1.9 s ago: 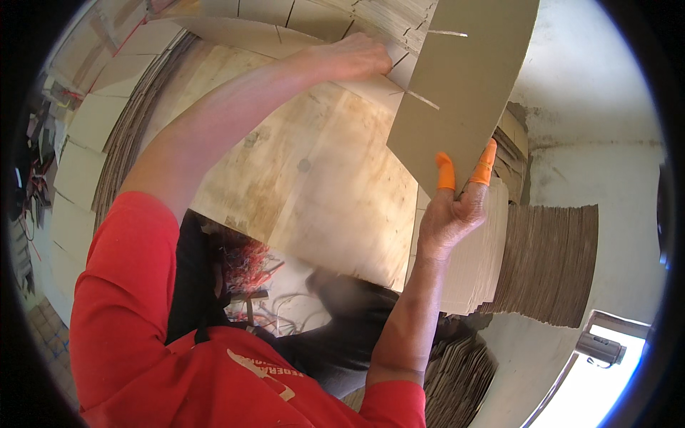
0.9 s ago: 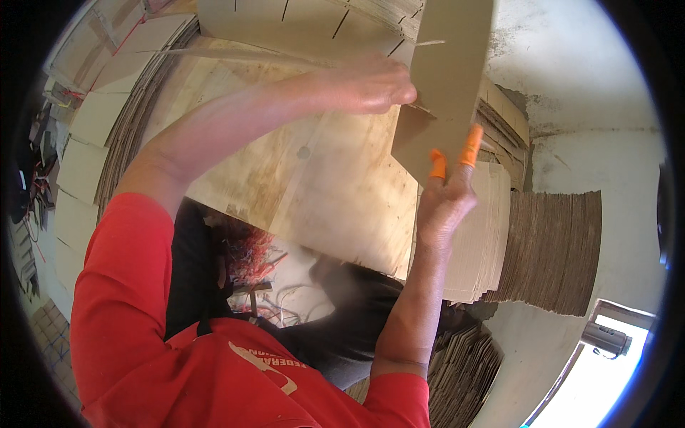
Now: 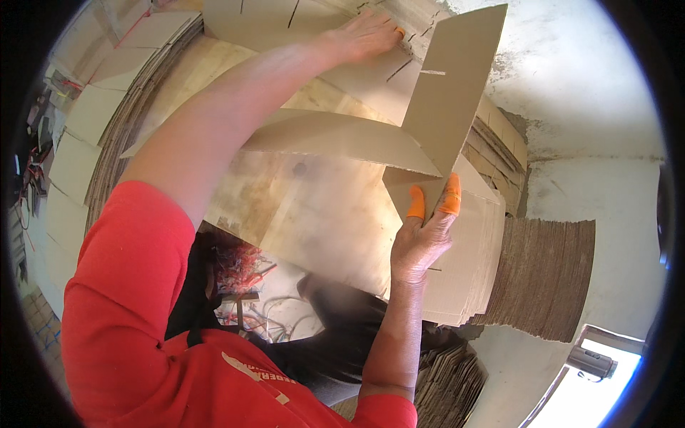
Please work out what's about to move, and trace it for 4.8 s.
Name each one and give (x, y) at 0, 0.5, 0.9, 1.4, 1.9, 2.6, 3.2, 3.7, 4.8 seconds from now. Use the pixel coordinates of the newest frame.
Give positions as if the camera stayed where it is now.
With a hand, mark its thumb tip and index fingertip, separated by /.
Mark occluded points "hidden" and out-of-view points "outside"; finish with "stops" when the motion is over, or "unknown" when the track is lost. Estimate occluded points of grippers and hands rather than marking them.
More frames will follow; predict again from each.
short slotted cardboard divider: (447, 112) (436, 114) (444, 125) (447, 144) (402, 192) (407, 208) stops
long slotted cardboard strip: (310, 133) (304, 148) (308, 154) (306, 179) (289, 189) (297, 217) (276, 221) (271, 211) (291, 219)
long slotted cardboard strip: (316, 24) (311, 22) (295, 25) (301, 52) (304, 137) (306, 127) (289, 107) (287, 98) (298, 104)
short slotted cardboard divider: (462, 257) (462, 257) (462, 257) (462, 257) (462, 257) (456, 247) (468, 233) (412, 209) (347, 192)
short slotted cardboard divider: hidden hidden hidden hidden hidden hidden (430, 329) (430, 329) (456, 252)
left hand: (374, 46)/(389, 35) (376, 44)/(390, 45) (391, 55)/(408, 58) (399, 77)/(411, 78) (362, 145)/(374, 122) (234, 188)/(252, 147) (270, 195)/(279, 181) (289, 188)/(295, 180) (254, 191)/(264, 161)
right hand: (419, 194)/(454, 176) (417, 198)/(453, 176) (423, 206)/(463, 184) (430, 240)/(466, 205) (408, 267)/(423, 234) (460, 283)/(478, 289) (508, 296)/(548, 264) (458, 257)/(495, 214) (447, 285)/(476, 284)

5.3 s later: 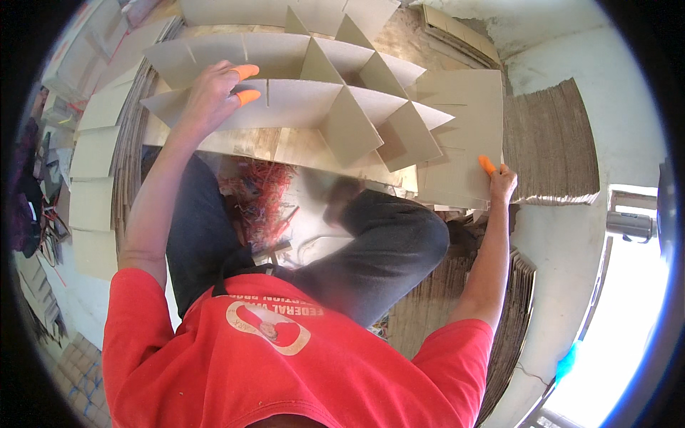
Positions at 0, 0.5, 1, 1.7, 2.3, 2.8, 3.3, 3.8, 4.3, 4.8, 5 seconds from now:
short slotted cardboard divider: (391, 91) (391, 91) (391, 91) (391, 91) (391, 91) (391, 91) (391, 91) (391, 91) (391, 91) (391, 91) (386, 146)
long slotted cardboard strip: (291, 104) (264, 106) (250, 109) (258, 97) (300, 100) (244, 98) (218, 105) (216, 110) (210, 114) (273, 80) (257, 88)
long slotted cardboard strip: (278, 56) (176, 51) (176, 51) (176, 51) (176, 51) (176, 51) (176, 51) (176, 51) (176, 51) (176, 51) (253, 51)
short slotted cardboard divider: (334, 83) (334, 83) (334, 83) (334, 83) (334, 83) (334, 83) (334, 83) (334, 83) (334, 83) (334, 83) (339, 130)
short slotted cardboard divider: (460, 134) (466, 38) (284, 45) (271, 91) (271, 91) (271, 91) (271, 91) (271, 91) (271, 91) (271, 91) (279, 114)
short slotted cardboard divider: hidden (436, 177) (436, 177) (436, 177) (471, 135) outside (161, 55) (157, 59) (159, 70) (206, 78) (209, 98)
left hand: (250, 93)/(253, 68) (244, 95)/(245, 76) (251, 91)/(252, 81) (245, 94)/(249, 66) (212, 91)/(210, 59) (190, 96)/(190, 79) (200, 94)/(199, 83) (203, 87)/(200, 81) (206, 88)/(205, 83) (208, 84)/(208, 68) (216, 82)/(219, 42)
right hand: (497, 173)/(497, 177) (519, 85)/(546, 57) (338, 46)/outside (385, 71)/(403, 45) (491, 170)/(511, 172) (450, 36)/(475, 2) (253, 27)/outside (239, 32)/outside (225, 50)/(227, 13) (233, 115)/(240, 82) (287, 55)/(306, 24)

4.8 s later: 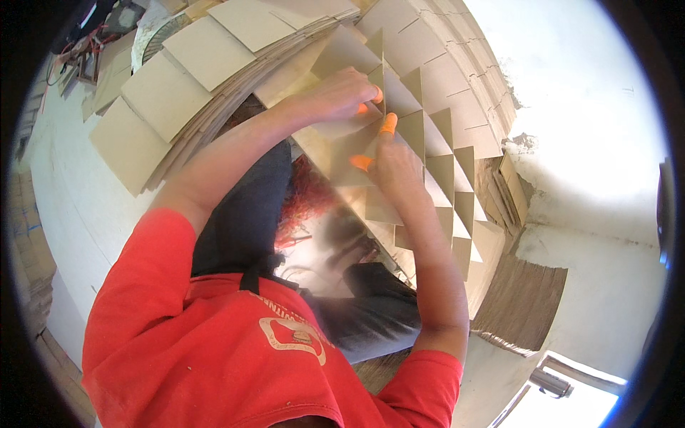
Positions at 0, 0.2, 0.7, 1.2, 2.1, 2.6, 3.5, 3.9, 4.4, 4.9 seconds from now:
short slotted cardboard divider: (463, 209) (432, 249) (446, 239) hidden hidden hidden hidden hidden hidden hidden
long slotted cardboard strip: (412, 160) (396, 153) (403, 149) (318, 32) hidden hidden hidden hidden hidden hidden
long slotted cardboard strip: (428, 131) (412, 121) hidden hidden hidden hidden hidden hidden hidden hidden
short slotted cardboard divider: (440, 180) (416, 221) (423, 219) hidden hidden hidden hidden hidden hidden hidden
short slotted cardboard divider: (412, 126) (400, 189) (411, 182) hidden hidden hidden hidden hidden hidden hidden
short slotted cardboard divider: (375, 112) (378, 137) (412, 145) hidden hidden hidden hidden hidden hidden hidden
short slotted cardboard divider: (484, 262) (484, 262) (484, 262) (484, 262) (474, 262) (541, 212) (530, 171) (514, 161) (520, 166) (520, 165)
long slotted cardboard strip: (433, 75) (433, 75) (433, 75) (433, 75) (433, 75) (433, 75) (426, 72) (415, 91) (423, 144) (430, 155)
left hand: (363, 111)/(375, 100) (372, 118)/(406, 98) (398, 104)/(428, 99) (282, 73)/(317, 49) (234, 76)/(241, 60) (417, 91)/(434, 77) (460, 103)/(465, 105) (456, 137)/(459, 139) (470, 152)/(482, 144) (464, 99)/(481, 94)
right hand: (363, 154)/(386, 135) (432, 150)/(459, 141) (421, 192)/(436, 187) (479, 257)/(502, 257) (470, 295)/(477, 299) (519, 241)/(532, 242) (500, 207)/(518, 207) (485, 199)/(505, 195) stops

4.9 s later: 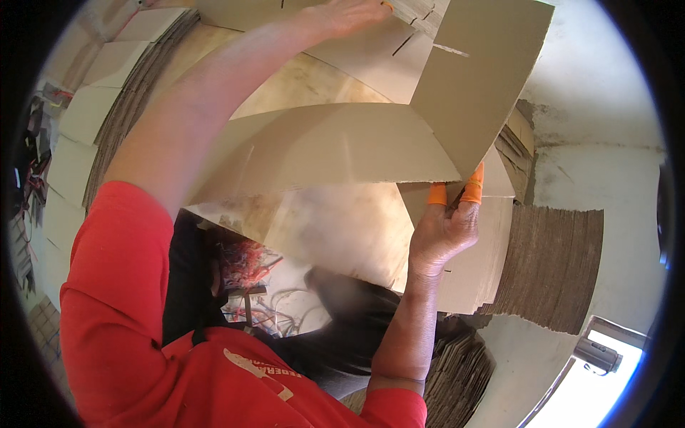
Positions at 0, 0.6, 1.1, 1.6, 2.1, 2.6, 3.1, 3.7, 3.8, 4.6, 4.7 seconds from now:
short slotted cardboard divider: (476, 96) (459, 95) (448, 107) (441, 110) (442, 112) (454, 156) (416, 226) (410, 254) (411, 243) (400, 318) (400, 318)
long slotted cardboard strip: (316, 144) (307, 154) (305, 161) (302, 166) (301, 173) (310, 203) (297, 229) (282, 181) (278, 168) (308, 160) (313, 156)
long slotted cardboard strip: (321, 32) (301, 10) (287, 18) (275, 45) (273, 43) (287, 84) (341, 219) stops
short slotted cardboard divider: (473, 262) (473, 262) (473, 262) (473, 262) (473, 262) (473, 262) (473, 262) (464, 259) (467, 260) (496, 275) (471, 268)
left hand: (368, 25)/(388, 6) (366, 23)/(379, 21) (374, 33)/(379, 34) (372, 52)/(372, 54) (373, 54)/(379, 57) (396, 106)/(400, 102) (306, 166)/(336, 128) (419, 241)/(429, 217) (435, 226)/(434, 218) (295, 190)/(301, 175) (301, 185)/(308, 176)
right hand: (440, 176)/(481, 158) (427, 179)/(479, 157) (431, 183)/(457, 157) (433, 190)/(467, 157) (425, 195)/(462, 161) (440, 245)/(465, 209) (474, 263)/(501, 265) (472, 277)/(487, 284) (475, 278)/(483, 288) (529, 284)/(564, 254) (512, 271)/(552, 236)

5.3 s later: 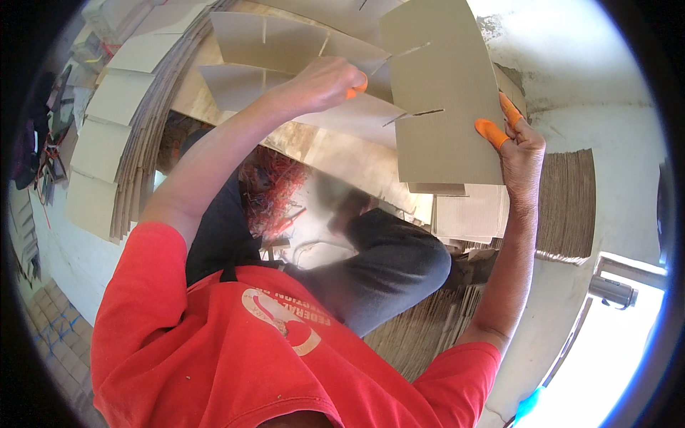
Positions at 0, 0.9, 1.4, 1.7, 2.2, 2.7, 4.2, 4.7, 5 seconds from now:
long slotted cardboard strip: (337, 110) (315, 104) (315, 104) (307, 90) (323, 99) (327, 102) (332, 102) (335, 100) (319, 89)
long slotted cardboard strip: (332, 47) (317, 54) (326, 48) (326, 48) (326, 48) (326, 48) (339, 56) (342, 56) (246, 24)
short slotted cardboard divider: (444, 96) (411, 99) (395, 115) stops
short slotted cardboard divider: (469, 214) (469, 214) (469, 214) (474, 189) (531, 141) (394, 70) (340, 91) stops
short slotted cardboard divider: hidden hidden hidden hidden (466, 214) (466, 214) (476, 182) (522, 160) (483, 64)
left hand: (351, 91)/(349, 89) (349, 42)/(353, 38) (337, 39)/(347, 16) (302, 61)/(311, 38) (316, 99)/(325, 75) (315, 84)/(320, 76) (285, 82)/(296, 55) (258, 72)/(264, 48) (248, 70)/(253, 57)
right hand: (483, 125)/(499, 95) (430, 119)/(438, 93) (485, 183)/(514, 182) (483, 211)/(496, 212) (555, 172)/(572, 162) (460, 92)/(482, 64) (474, 208)/(504, 209) (528, 203)/(541, 210) (532, 124)/(557, 103)

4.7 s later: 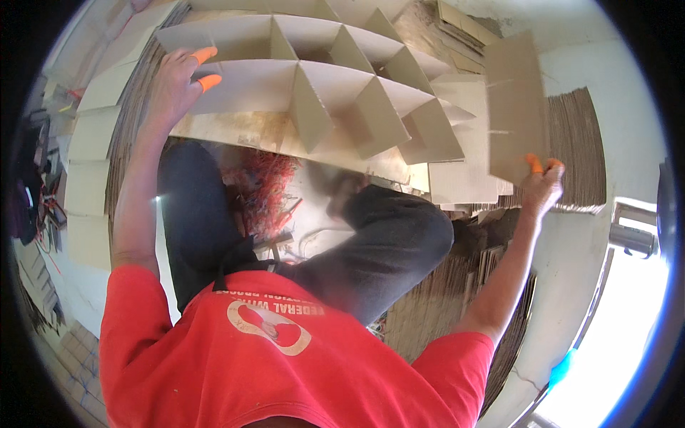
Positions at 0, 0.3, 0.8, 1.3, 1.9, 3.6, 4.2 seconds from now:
long slotted cardboard strip: (316, 86) (298, 77) (292, 81) (297, 83) (360, 70) (122, 137) (112, 124)
long slotted cardboard strip: (300, 37) (194, 31) (194, 31) (194, 31) (194, 31) hidden hidden
short slotted cardboard divider: (516, 109) outside (203, 28) (187, 30) (226, 66) hidden hidden
short slotted cardboard divider: (466, 166) (466, 166) (466, 166) (466, 166) (466, 166) (466, 141) (461, 142)
left hand: (214, 74)/(213, 49) (204, 75)/(206, 61) (216, 70)/(216, 62) (217, 65)/(217, 58) (218, 72)/(221, 56) (120, 131)/(117, 125) (145, 119)/(137, 115)
right hand: (532, 157)/(547, 162) (512, 60)/(536, 31) (302, 16)/outside (277, 9)/outside (253, 97)/(259, 82) (479, 178)/(498, 171) (487, 177)/(500, 179)

